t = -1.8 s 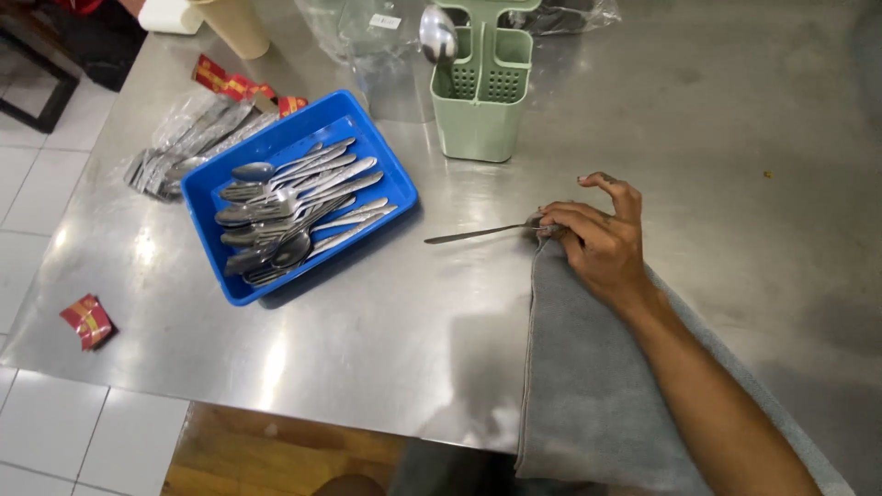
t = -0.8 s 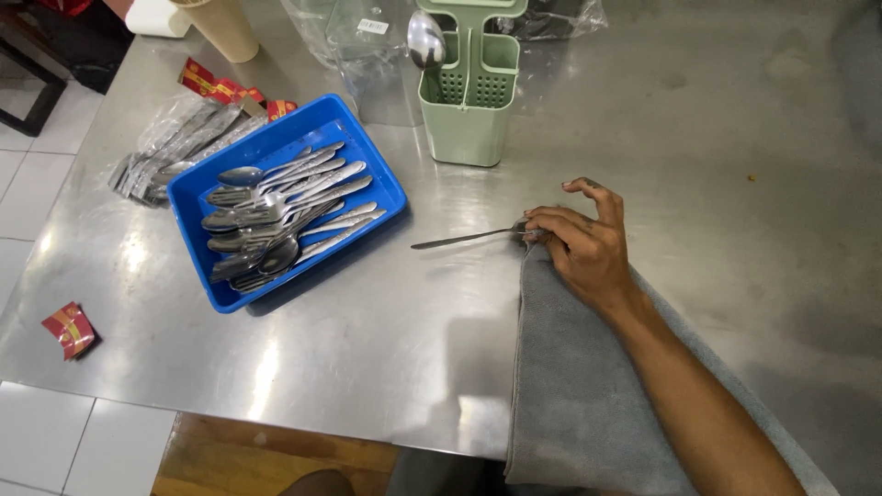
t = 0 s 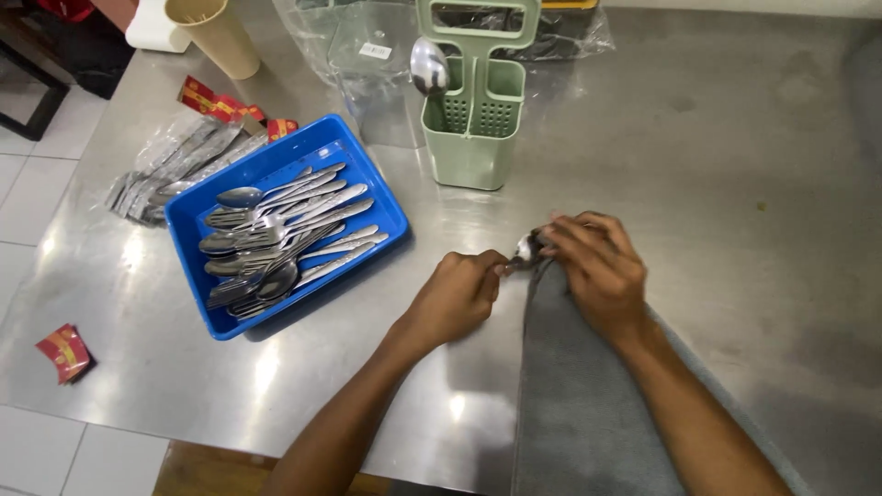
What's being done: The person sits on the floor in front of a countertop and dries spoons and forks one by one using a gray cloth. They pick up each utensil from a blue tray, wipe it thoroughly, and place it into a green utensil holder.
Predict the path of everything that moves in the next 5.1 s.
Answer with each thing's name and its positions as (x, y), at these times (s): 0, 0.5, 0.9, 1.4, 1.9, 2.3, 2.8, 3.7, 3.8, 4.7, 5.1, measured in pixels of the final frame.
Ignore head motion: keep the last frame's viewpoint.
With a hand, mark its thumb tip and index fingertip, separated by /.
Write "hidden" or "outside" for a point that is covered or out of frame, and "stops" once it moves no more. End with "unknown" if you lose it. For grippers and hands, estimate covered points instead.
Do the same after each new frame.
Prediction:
metal spoon: (504, 267) (505, 269) (506, 272) (500, 273) (500, 275) (502, 277) (500, 273) (510, 278) (508, 281) (503, 287) (499, 281)
gray cloth: (620, 402) (610, 413) (619, 423) (621, 418) (611, 411) (609, 411) (611, 418) stops
left hand: (493, 272)/(503, 270) (498, 271)/(514, 267) (499, 279)/(506, 273) (488, 279)/(494, 276) (488, 282)/(497, 278) (487, 284)/(500, 280) (492, 275)/(501, 278) (490, 289)/(506, 291) (485, 292)/(503, 291) (494, 288)/(503, 293) (481, 295)/(496, 292)
right hand: (552, 241)/(543, 231) (536, 246)/(531, 233) (538, 242)/(533, 236) (540, 244)/(537, 239) (531, 249)/(537, 246) (533, 256)/(519, 260) (536, 252)/(527, 246) (548, 246)/(538, 253) (541, 251)/(531, 256) (533, 260)/(523, 261) (524, 266)/(511, 270)

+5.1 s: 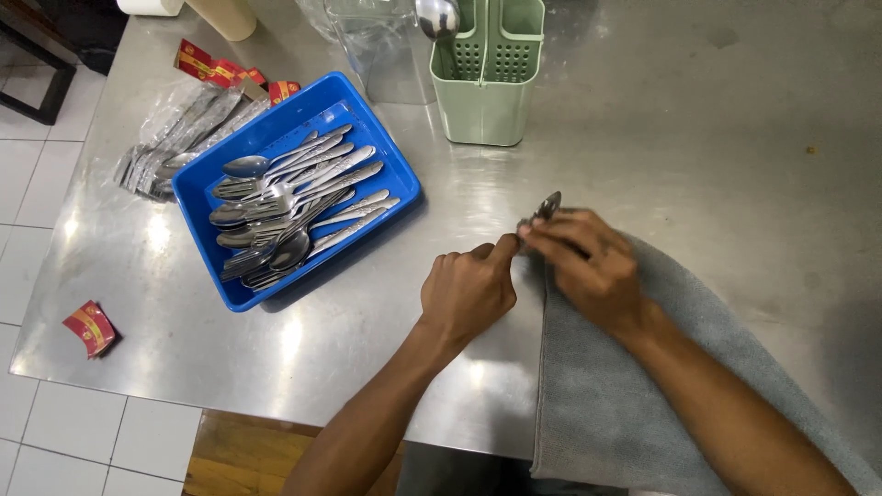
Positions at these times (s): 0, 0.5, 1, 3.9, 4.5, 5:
metal spoon: (515, 242) (521, 247) (519, 246) (494, 237) (516, 242) (511, 238)
left hand: (497, 259)/(512, 255) (501, 258)/(517, 255) (509, 253)/(517, 262) outside (492, 226)/(491, 225) (503, 245)/(512, 264)
right hand: (542, 226)/(528, 230) (556, 208)/(541, 211) (560, 202)/(549, 206) (545, 225)/(538, 219) (554, 225)/(542, 218) (557, 206)/(549, 202)

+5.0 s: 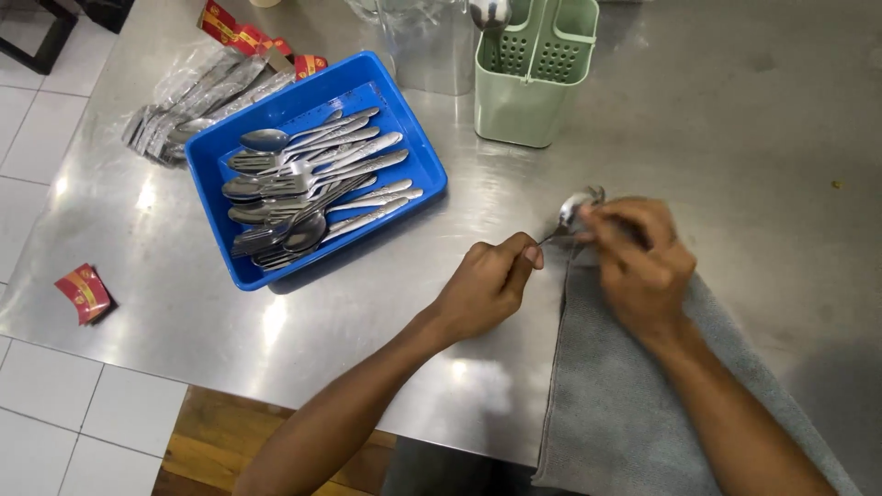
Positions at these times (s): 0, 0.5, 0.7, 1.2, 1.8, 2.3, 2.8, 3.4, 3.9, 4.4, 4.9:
gray cloth: (650, 394) (662, 399) (664, 398) (669, 401) (664, 396) (679, 402) (674, 396) stops
left hand: (530, 250)/(536, 269) (533, 250)/(531, 276) (536, 252)/(528, 281) stops
right hand: (591, 215)/(585, 211) (572, 223)/(587, 197) (577, 223)/(586, 206) (582, 221)/(591, 217) (580, 223)/(573, 225) (567, 239)/(555, 244) (589, 217)/(583, 212) (587, 220)/(583, 223) (586, 219)/(570, 222) (587, 232)/(568, 240) (603, 219)/(590, 223)

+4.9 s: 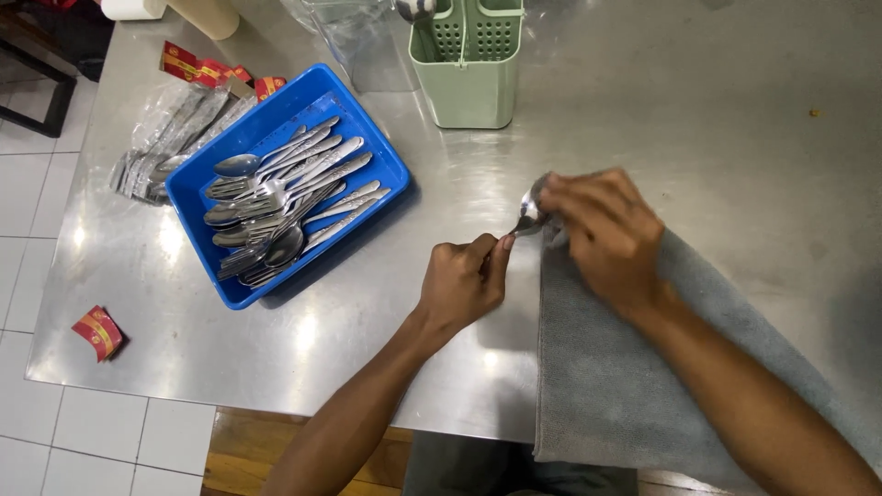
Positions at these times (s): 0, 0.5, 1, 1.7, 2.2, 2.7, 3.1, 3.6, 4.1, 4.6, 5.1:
metal spoon: (510, 234) (504, 224) (490, 213) (511, 224) (514, 225) (514, 226) (512, 225) (500, 215) (507, 214) (516, 214) (539, 227)
left hand: (506, 237)/(498, 265) (501, 227)/(501, 271) (482, 221)/(499, 229) (500, 234)/(518, 238) (505, 237)/(519, 242) (503, 238)/(518, 245) (502, 235)/(518, 244) (492, 227)/(509, 231) (514, 235)/(513, 247) (503, 213)/(507, 241) (522, 232)/(525, 253)
right hand: (556, 192)/(543, 198) (550, 199)/(535, 208) (579, 165)/(584, 167) (517, 208)/(514, 208) (527, 206)/(522, 205) (543, 193)/(533, 189) (526, 205)/(520, 207) (535, 207)/(536, 208) (531, 222)/(513, 213) (529, 224)/(528, 206) (526, 245)/(511, 227)

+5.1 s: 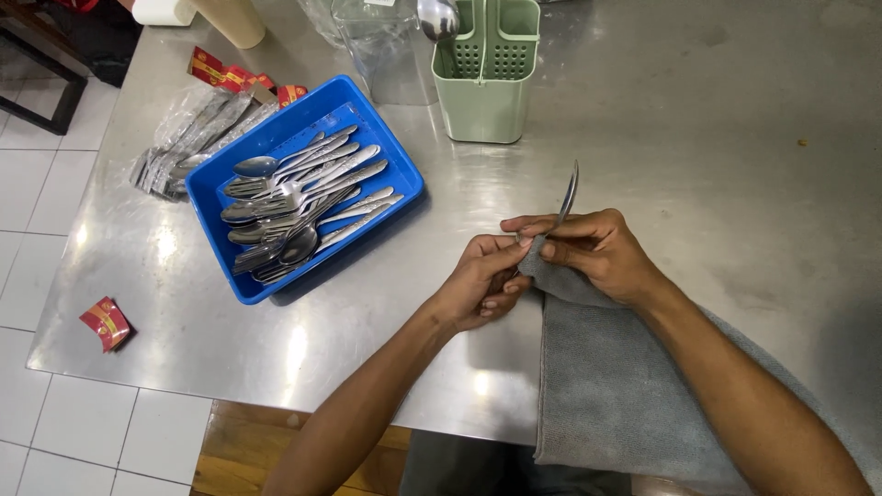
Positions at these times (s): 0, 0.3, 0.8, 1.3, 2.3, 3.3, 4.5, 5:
metal spoon: (546, 234) (535, 219) (558, 205) (569, 200) (564, 194) (598, 191) (580, 183) (584, 173)
gray cloth: (645, 372) (645, 371) (648, 370) (638, 360) (640, 375) (639, 355) (641, 370) (642, 369)
left hand: (529, 238)/(532, 259) (522, 239)/(531, 249) (517, 235)/(535, 245) (522, 249)/(526, 275) (518, 240)/(524, 272) (535, 247)/(529, 277) (520, 243)/(520, 227) (526, 240)/(531, 239)
right hand: (534, 250)/(520, 233) (537, 222)/(534, 213) (542, 216)/(548, 209) (570, 183)/(583, 186) (516, 230)/(529, 228) (595, 173)/(609, 182) (534, 216)/(549, 219) (549, 199)/(563, 198)

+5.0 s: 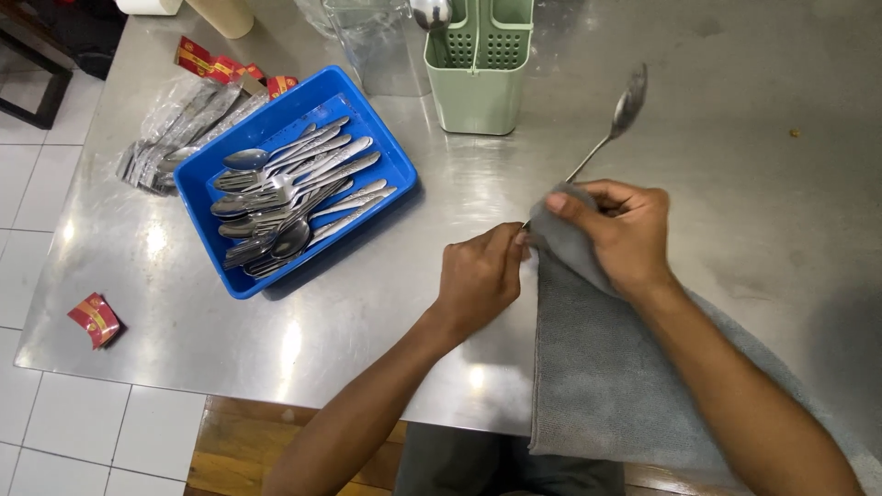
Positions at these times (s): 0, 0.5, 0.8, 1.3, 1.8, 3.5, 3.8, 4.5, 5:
metal spoon: (579, 167) (577, 172) (581, 179) (516, 215) (412, 186) hidden (441, 35) hidden hidden
gray cloth: (637, 364) (638, 364) (637, 366) (642, 371) (642, 368) (640, 321) stops
left hand: (520, 234)/(525, 233) (516, 233)/(528, 248) (521, 235)/(533, 251) (513, 231)/(513, 221) (420, 191)/(436, 198) (452, 203)/(451, 176) (465, 209)/(468, 190) (488, 229)/(484, 221) (485, 215)/(481, 199)
right hand: (544, 193)/(557, 192) (528, 217)/(536, 220) (571, 183)/(577, 186) (499, 270)/(500, 260) (498, 269)/(496, 266) unknown

